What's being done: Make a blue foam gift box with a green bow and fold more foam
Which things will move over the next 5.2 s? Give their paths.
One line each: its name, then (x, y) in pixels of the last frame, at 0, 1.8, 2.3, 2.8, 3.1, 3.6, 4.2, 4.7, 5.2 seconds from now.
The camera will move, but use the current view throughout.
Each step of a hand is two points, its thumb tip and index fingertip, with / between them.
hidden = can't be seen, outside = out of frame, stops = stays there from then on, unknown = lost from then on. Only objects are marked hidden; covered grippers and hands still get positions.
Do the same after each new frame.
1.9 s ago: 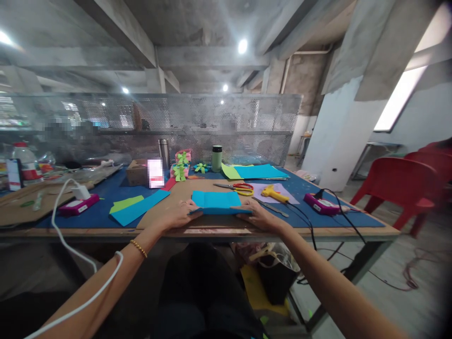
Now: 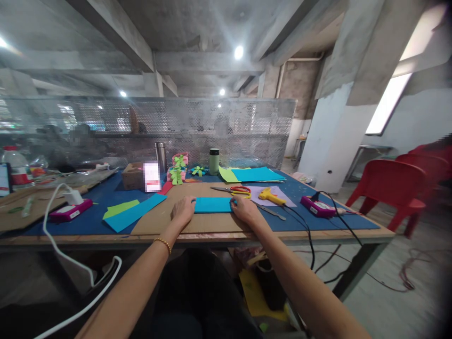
right hand: (235, 203)/(232, 203) (234, 204)/(229, 198) (232, 204)/(234, 200) (237, 203)/(239, 199) (236, 205)/(239, 202) (235, 205)/(239, 204) (237, 197)/(243, 205) (236, 198)/(240, 204) (237, 198)/(236, 199)

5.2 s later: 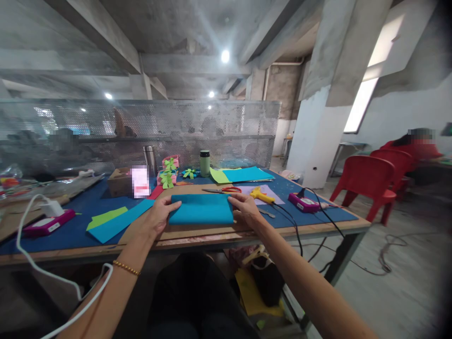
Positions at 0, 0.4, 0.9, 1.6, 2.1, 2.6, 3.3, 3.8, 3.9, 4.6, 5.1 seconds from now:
blue foam sheet: (201, 209) (201, 210) (203, 210) (203, 210) (204, 212) (206, 218) (205, 215) (205, 215) (205, 215) (207, 219) (207, 219)
left hand: (184, 202)/(183, 197) (184, 203)/(183, 198) (184, 203)/(183, 200) (185, 203)/(184, 200) (184, 208)/(182, 208) (179, 215)/(181, 202) (179, 208)/(178, 197) (180, 209)/(179, 198) (180, 209)/(179, 198) (183, 217)/(190, 213) (186, 214)/(199, 210)
right hand: (228, 198)/(227, 200) (228, 198)/(227, 200) (228, 198)/(228, 200) (228, 198)/(228, 200) (226, 200)/(228, 205) (226, 207)/(226, 212) (226, 199)/(226, 202) (225, 199)/(229, 205) (225, 199)/(230, 206) (226, 207)/(225, 210) (227, 209)/(227, 210)

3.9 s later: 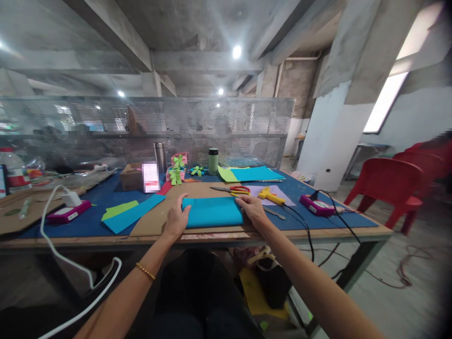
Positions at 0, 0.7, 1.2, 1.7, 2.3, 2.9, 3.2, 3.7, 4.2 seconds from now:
left hand: (188, 206)/(188, 194) (191, 214)/(198, 210) (194, 211)/(207, 208) (202, 206)/(215, 208) (203, 209)/(211, 209) (201, 207)/(214, 207) (203, 208)/(215, 207) (211, 216)/(217, 207) (214, 234)/(211, 220)
right hand: (234, 198)/(238, 205) (234, 206)/(233, 209) (235, 208)/(235, 209) (237, 204)/(237, 205) (205, 232)/(206, 222) (243, 233)/(242, 227) (223, 215)/(221, 208) (215, 238)/(214, 210) (216, 245)/(216, 210)

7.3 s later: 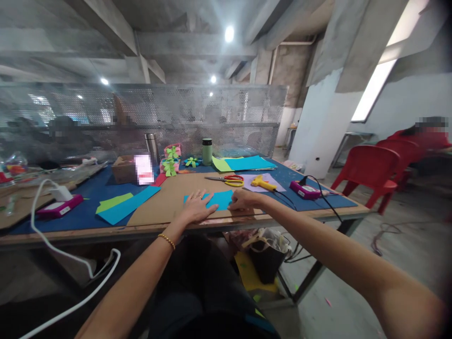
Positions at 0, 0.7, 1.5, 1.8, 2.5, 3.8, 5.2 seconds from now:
blue foam sheet: (213, 202) (214, 200) (210, 200) (210, 201) (207, 202) (202, 200) (201, 201)
left hand: (218, 206)/(212, 194) (218, 206)/(213, 194) (214, 208)/(210, 211) (205, 210)/(201, 212) (176, 213)/(169, 215) (214, 211)/(216, 206) (185, 207)/(182, 213)
right hand: (228, 209)/(237, 210) (228, 192)/(231, 198) (221, 207)/(218, 205) (222, 206)/(218, 204) (222, 206)/(218, 205) (224, 213)/(225, 213) (221, 202)/(224, 206)

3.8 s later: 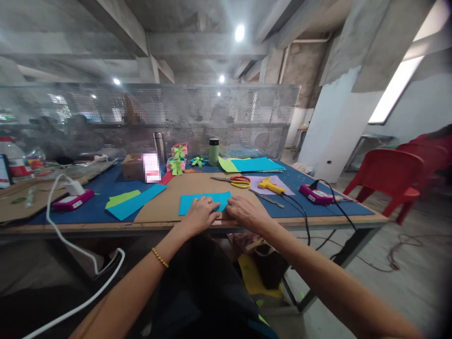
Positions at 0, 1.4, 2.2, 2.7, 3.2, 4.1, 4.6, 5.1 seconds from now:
left hand: (219, 212)/(221, 208) (190, 207)/(187, 213) (190, 208)/(186, 213) (189, 207)/(186, 211) (186, 208)/(186, 210) (184, 209)/(186, 210) (187, 206)/(195, 200) (198, 210)/(211, 205)
right hand: (229, 215)/(230, 215) (227, 204)/(229, 208) (226, 205)/(229, 208) (226, 205)/(228, 208) (226, 205)/(228, 208) (229, 206)/(231, 204) (241, 203)/(235, 202) (240, 202)/(235, 203)

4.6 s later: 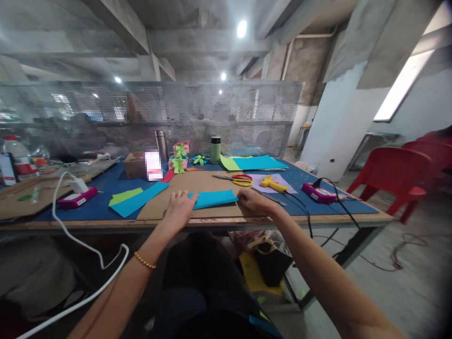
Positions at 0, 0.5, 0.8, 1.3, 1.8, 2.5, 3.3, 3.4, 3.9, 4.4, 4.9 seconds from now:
left hand: (189, 204)/(197, 198) (200, 207)/(213, 202) (200, 208)/(214, 204) (203, 211)/(213, 203) (189, 212)/(200, 203) (218, 222)/(216, 205) (212, 228)/(207, 207) (206, 227)/(200, 208) (202, 225)/(193, 202) (213, 230)/(205, 209) (205, 224)/(200, 206)
right hand: (243, 201)/(237, 200) (242, 200)/(237, 201) (234, 198)/(229, 197) (215, 221)/(214, 207) (212, 229)/(213, 209) (216, 227)/(219, 212) (211, 230)/(212, 209) (212, 232)/(213, 209) (213, 232)/(212, 209) (215, 230)/(213, 209) (219, 229)/(219, 211)

